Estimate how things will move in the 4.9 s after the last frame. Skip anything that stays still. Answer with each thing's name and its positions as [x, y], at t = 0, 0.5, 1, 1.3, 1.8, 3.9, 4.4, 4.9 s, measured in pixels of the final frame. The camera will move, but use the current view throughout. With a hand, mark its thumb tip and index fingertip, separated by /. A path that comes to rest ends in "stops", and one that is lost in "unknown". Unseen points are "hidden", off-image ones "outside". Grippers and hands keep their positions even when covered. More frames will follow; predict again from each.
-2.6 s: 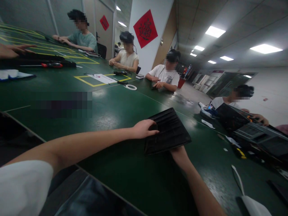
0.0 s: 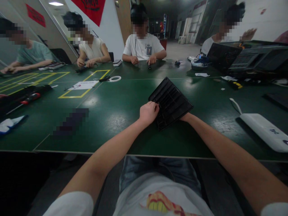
black plastic grid tray: [170, 103] [170, 104] [170, 104] [169, 104] [118, 99] [169, 105] stops
left hand: [158, 106]/[156, 109] [159, 105]/[157, 108] [158, 104]/[157, 103] [163, 108]/[158, 104] [121, 101]/[114, 102] [155, 106]/[156, 103] [157, 103]/[155, 107] [157, 107]/[158, 108]

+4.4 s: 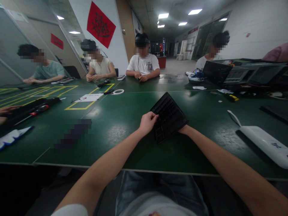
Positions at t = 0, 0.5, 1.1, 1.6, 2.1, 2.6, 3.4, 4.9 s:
black plastic grid tray: [168, 117] [169, 117] [168, 117] [168, 117] [118, 111] [160, 112] [167, 118] [167, 117]
left hand: [158, 116]/[155, 119] [157, 120]/[158, 120] [153, 114]/[154, 116] [163, 122]/[159, 118] [123, 111]/[117, 113] [155, 115]/[151, 113] [161, 120]/[158, 115] [157, 119]/[156, 120]

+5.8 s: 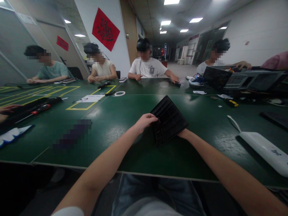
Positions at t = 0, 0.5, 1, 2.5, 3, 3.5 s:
black plastic grid tray: [168, 121] [159, 112] [124, 113] [168, 120] stops
small rounded black piece: hidden [176, 116] [194, 116] hidden hidden hidden
left hand: [157, 120]/[155, 119] [151, 116]/[148, 114] [127, 115]/[121, 116] [148, 116]/[149, 114] [155, 119]/[156, 121] [153, 126]/[154, 126]
right hand: [166, 121]/[162, 118] [174, 120]/[173, 114] [192, 118]/[194, 114] [166, 121]/[160, 115] unknown

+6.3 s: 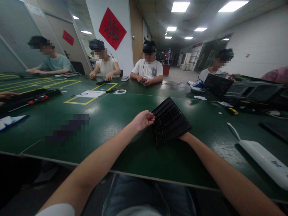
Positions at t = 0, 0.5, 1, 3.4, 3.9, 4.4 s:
black plastic grid tray: [170, 122] [166, 114] [120, 110] [170, 123] stops
left hand: [152, 115]/[153, 116] [158, 117]/[153, 115] [124, 111]/[118, 112] [160, 123]/[158, 122] [159, 122]/[157, 124] [160, 120]/[156, 124]
right hand: [166, 125]/[160, 119] [172, 123]/[170, 114] [195, 122]/[197, 116] unknown

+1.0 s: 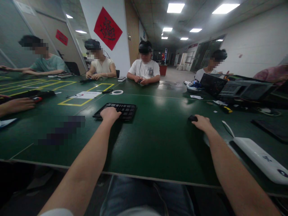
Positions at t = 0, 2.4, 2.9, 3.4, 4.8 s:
black plastic grid tray: [117, 112] [166, 123] stops
left hand: [121, 112]/[114, 113] [156, 123]/[155, 123] [156, 123]/[154, 125] [157, 121]/[153, 124] [160, 123]/[156, 121]

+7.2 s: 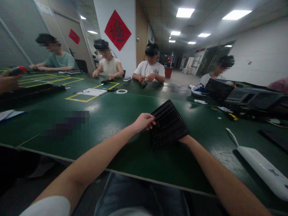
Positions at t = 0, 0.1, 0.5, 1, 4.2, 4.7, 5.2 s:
left hand: [154, 120]/[155, 120] [154, 120]/[156, 121] [156, 123]/[155, 126] [156, 125]/[156, 126] [162, 126]/[158, 121] [149, 118]/[150, 114] [156, 121]/[156, 123]

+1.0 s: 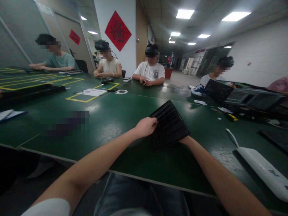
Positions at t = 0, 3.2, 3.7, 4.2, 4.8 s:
left hand: [156, 125]/[156, 126] [162, 127]/[159, 121] [149, 118]/[150, 115] [156, 121]/[157, 123] [158, 124]/[158, 124]

